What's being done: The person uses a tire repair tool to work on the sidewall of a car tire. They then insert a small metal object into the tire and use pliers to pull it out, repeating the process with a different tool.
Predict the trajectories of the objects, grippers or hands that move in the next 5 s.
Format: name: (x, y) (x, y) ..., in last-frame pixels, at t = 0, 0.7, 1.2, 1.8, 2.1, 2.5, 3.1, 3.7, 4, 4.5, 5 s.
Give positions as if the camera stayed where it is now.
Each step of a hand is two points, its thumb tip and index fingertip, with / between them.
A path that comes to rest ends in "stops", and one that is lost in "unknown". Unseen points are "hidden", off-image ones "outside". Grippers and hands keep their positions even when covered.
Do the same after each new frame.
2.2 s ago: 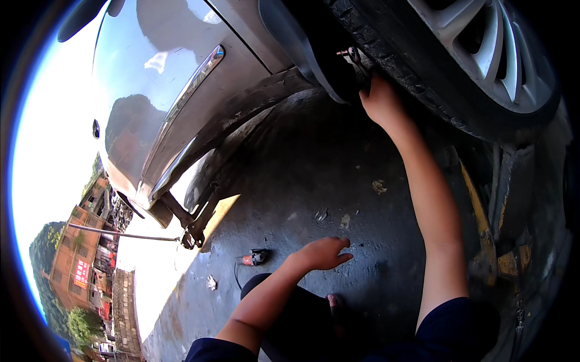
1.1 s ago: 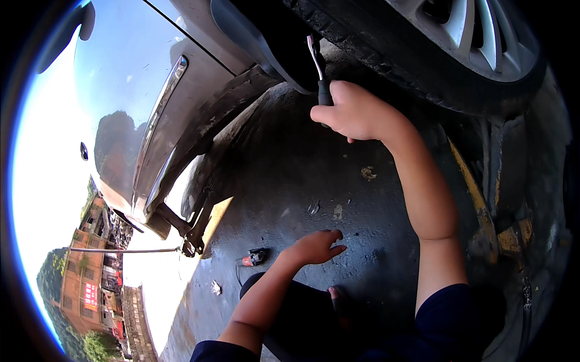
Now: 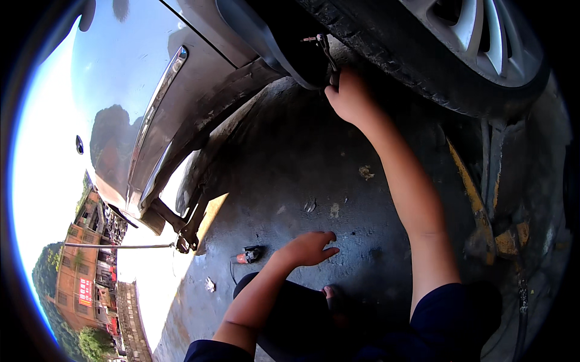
ratchet wrench with black handle: (332, 66) (331, 72) (332, 65) (338, 69) (324, 82) (336, 69) (324, 85) (327, 78) (320, 83) (327, 78) (325, 80)
left hand: (338, 250)/(333, 239) (343, 251)/(338, 240) (347, 252)/(343, 241) (347, 251)/(343, 240) (345, 252)/(341, 242) (348, 251)/(344, 241) stops
right hand: (328, 86)/(338, 78) (323, 97)/(328, 99) (324, 92)/(331, 83) (327, 96)/(335, 88) (309, 116)/(317, 116) (332, 103)/(338, 98) (315, 115)/(324, 112) (319, 108)/(330, 106) (302, 119)/(316, 123) (318, 113)/(332, 111) (316, 112)/(335, 111)

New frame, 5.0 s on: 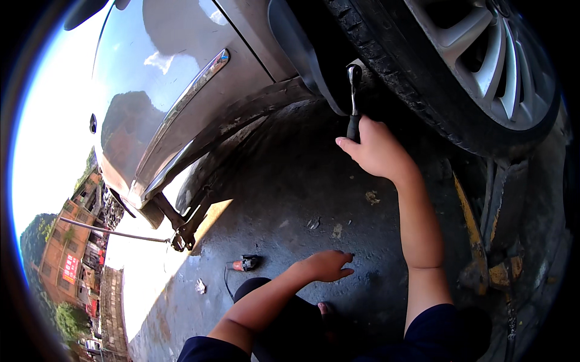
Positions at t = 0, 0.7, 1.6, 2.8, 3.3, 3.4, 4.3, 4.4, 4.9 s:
ratchet wrench with black handle: (353, 107) (358, 106) (351, 111) (357, 109) (363, 100) (366, 95) (363, 110) (362, 111) (356, 109)
left hand: (351, 272)/(347, 262) (351, 273)/(348, 264) (352, 273)/(347, 264) (352, 272)/(348, 263) (350, 273)/(347, 263) (351, 274)/(347, 264) (349, 271)/(345, 259) (347, 270)/(343, 258) (297, 127)/(287, 114)
right hand: (341, 136)/(358, 137) (346, 131)/(357, 129) (334, 144)/(344, 149) (339, 136)/(349, 139) (358, 125)/(367, 122) (361, 118)/(370, 115) (343, 134)/(351, 139) (343, 136)/(352, 140) (346, 134)/(353, 131)

